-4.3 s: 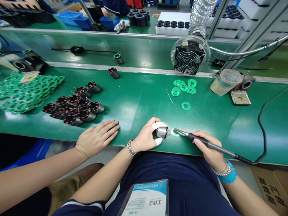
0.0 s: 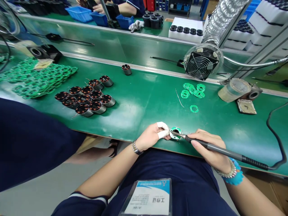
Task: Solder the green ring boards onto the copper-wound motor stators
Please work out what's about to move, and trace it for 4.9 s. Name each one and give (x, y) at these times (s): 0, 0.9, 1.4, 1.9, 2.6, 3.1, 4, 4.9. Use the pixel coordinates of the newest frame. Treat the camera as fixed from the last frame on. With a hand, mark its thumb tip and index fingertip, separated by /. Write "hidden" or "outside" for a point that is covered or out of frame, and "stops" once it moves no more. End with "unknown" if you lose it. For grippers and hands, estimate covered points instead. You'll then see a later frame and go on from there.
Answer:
soldering iron: (211, 147) (194, 143) (195, 144) (197, 146) (207, 151) (220, 157) (199, 144) (205, 152)
copper-wound motor stator: (176, 134) (180, 135) (182, 138) (184, 140) (186, 139) stops
green ring board: (176, 133) (181, 134) (183, 137) (185, 139) (187, 139) (185, 138) (187, 139) (187, 138)
left hand: (172, 133)/(169, 133) (169, 136)/(170, 135) (177, 137)/(174, 137) (179, 136)/(177, 137) (179, 138)/(175, 139) (179, 139)/(175, 140) (177, 140)/(175, 138) (179, 139)/(176, 140)
right hand: (192, 142)/(187, 139) (181, 139)/(180, 128) (182, 141)/(182, 130) (183, 141)/(183, 131) (191, 141)/(187, 139) (200, 151)/(195, 147) (184, 142)/(183, 131) (190, 145)/(189, 138)

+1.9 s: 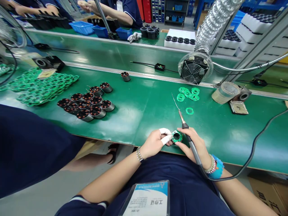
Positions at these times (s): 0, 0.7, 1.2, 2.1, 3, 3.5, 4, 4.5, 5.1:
soldering iron: (192, 145) (200, 148) (212, 153) (193, 143) (198, 150) (212, 156) (213, 157) (239, 133) (199, 116)
copper-wound motor stator: (176, 138) (178, 137) (177, 137) (178, 138) (178, 137) (177, 137) (177, 137) (179, 136) (176, 63)
green ring board: (177, 137) (178, 136) (177, 136) (179, 137) (178, 136) (177, 135) (177, 135) (179, 135) (177, 61)
left hand: (174, 137)/(173, 138) (175, 138)/(171, 140) (175, 139)/(171, 140) (173, 140)/(171, 139) (175, 139)/(172, 141) (174, 139)/(172, 141) (175, 139)/(172, 141) (174, 139)/(171, 137) (169, 86)/(166, 75)
right hand: (179, 141)/(178, 131) (185, 140)/(181, 138) (194, 149)/(189, 145) (180, 142)/(178, 132) (185, 144)/(183, 138) (194, 150)/(188, 147) (194, 151)/(187, 147) (222, 124)/(220, 119) (193, 114)/(190, 109)

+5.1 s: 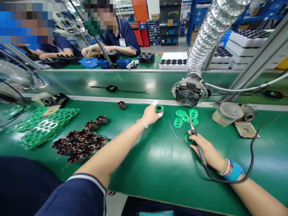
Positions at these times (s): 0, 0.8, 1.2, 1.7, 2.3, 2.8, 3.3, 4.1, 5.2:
soldering iron: (199, 148) (198, 153) (178, 140) (212, 163) (193, 187) (190, 194) (219, 199) (219, 194) (218, 191)
copper-wound motor stator: (159, 109) (86, 119) stops
green ring board: (159, 108) (84, 117) stops
copper-wound motor stator: (122, 105) (137, 132) (149, 152) (149, 156) (154, 181) (163, 182) (163, 170) (166, 169) (166, 170)
green ring board: (189, 139) (188, 144) (179, 165) (179, 165) (182, 171) (180, 180) (181, 172) stops
thin solder wire: (173, 130) (173, 130) (171, 127) (199, 146) (214, 141) stops
right hand: (192, 145)/(188, 140) (191, 151)/(186, 146) (178, 141)/(175, 135) (214, 159)/(207, 151) (182, 180)/(177, 173) (179, 186)/(177, 178) (198, 183)/(194, 176) (199, 183)/(193, 177) (198, 184)/(193, 179)

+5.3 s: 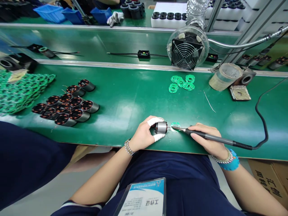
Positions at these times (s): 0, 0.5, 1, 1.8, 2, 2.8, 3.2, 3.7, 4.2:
soldering iron: (209, 137) (212, 138) (200, 134) (171, 132) (170, 135) (170, 136) (173, 139) (175, 145) (195, 154)
copper-wound motor stator: (161, 127) (161, 127) (160, 131) (157, 133) (156, 135) (158, 137) (159, 136) (160, 135) (161, 134)
green ring board: (176, 127) (176, 127) (177, 128) (162, 128) (161, 131) (160, 135) (161, 133) stops
left hand: (164, 135)/(164, 122) (164, 135)/(164, 122) (167, 139)/(162, 125) (163, 138)/(158, 127) (160, 140)/(157, 128) (158, 135)/(155, 133) stops
right hand: (191, 134)/(188, 131) (194, 133)/(191, 126) (182, 129)/(185, 120) (157, 136)/(155, 122) (156, 139)/(153, 127) (159, 133)/(152, 130) (161, 135)/(156, 130) (165, 139)/(159, 135) (177, 146)/(168, 143)

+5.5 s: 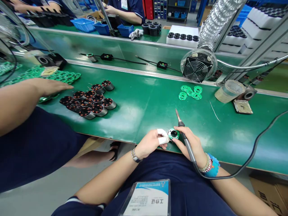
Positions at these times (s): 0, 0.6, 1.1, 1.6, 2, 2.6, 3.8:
soldering iron: (187, 142) (194, 147) (210, 153) (207, 149) (186, 141) (184, 142) (206, 157)
left hand: (172, 140)/(169, 140) (171, 139)/(168, 141) (170, 140)/(168, 141) (170, 140)/(168, 140) (163, 139)/(164, 138) (168, 140)/(166, 140) (167, 138)/(165, 138)
right hand: (176, 139)/(175, 129) (181, 141)/(178, 134) (191, 147)/(186, 144) (188, 143)/(183, 137) (174, 140)/(173, 129) (172, 140)/(173, 130) (190, 151)/(183, 147)

